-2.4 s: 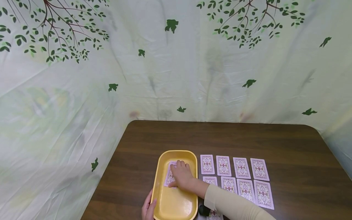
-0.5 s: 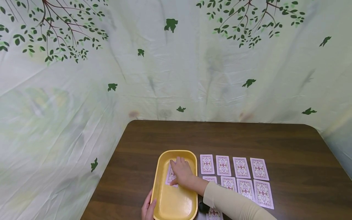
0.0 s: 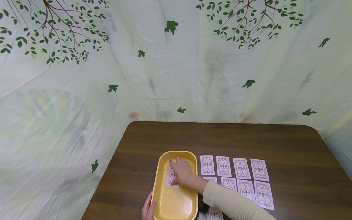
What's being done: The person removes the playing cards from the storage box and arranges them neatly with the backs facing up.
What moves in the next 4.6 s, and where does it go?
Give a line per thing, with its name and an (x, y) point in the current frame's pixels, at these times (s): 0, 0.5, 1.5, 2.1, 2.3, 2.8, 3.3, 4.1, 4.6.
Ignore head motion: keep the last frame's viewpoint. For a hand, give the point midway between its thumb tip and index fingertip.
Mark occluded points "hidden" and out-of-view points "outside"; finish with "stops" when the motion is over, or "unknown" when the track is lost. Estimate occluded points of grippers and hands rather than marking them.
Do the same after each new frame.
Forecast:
right hand: (165, 174) (165, 177) (163, 176) (164, 179) (165, 180) (164, 179) (164, 181) (163, 185) (161, 182)

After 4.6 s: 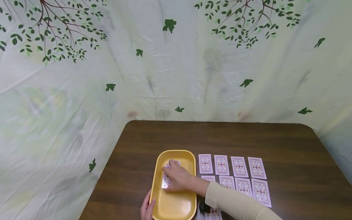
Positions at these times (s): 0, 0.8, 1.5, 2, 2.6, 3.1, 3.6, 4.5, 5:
pink-backed playing card: (169, 177) (180, 165) (211, 169) (228, 190) (234, 209) (236, 215) (234, 214) stops
right hand: (159, 181) (168, 168) (199, 172) (217, 191) (221, 208) (224, 207) (222, 214) (223, 218) (223, 218)

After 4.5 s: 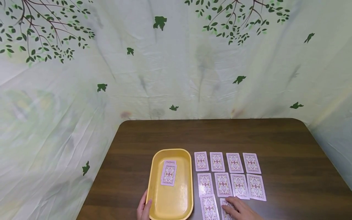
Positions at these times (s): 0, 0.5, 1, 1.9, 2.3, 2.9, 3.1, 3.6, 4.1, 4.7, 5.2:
right hand: (219, 215) (219, 215) (219, 214) (214, 194) (205, 172) (184, 164) (176, 167) (167, 171) (162, 178) stops

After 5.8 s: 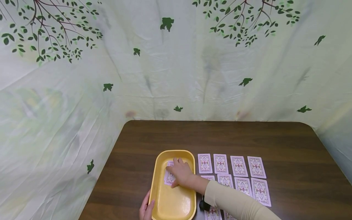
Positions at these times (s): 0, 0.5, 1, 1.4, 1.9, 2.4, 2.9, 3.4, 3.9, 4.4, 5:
pink-backed playing card: (172, 175) (172, 175) (170, 175) (176, 167) (194, 164) (220, 167) (241, 184) (252, 203) (253, 216) (255, 218) (254, 215)
right hand: (164, 178) (164, 179) (161, 178) (165, 171) (183, 166) (209, 170) (229, 186) (239, 205) (238, 210) (240, 217) (239, 214)

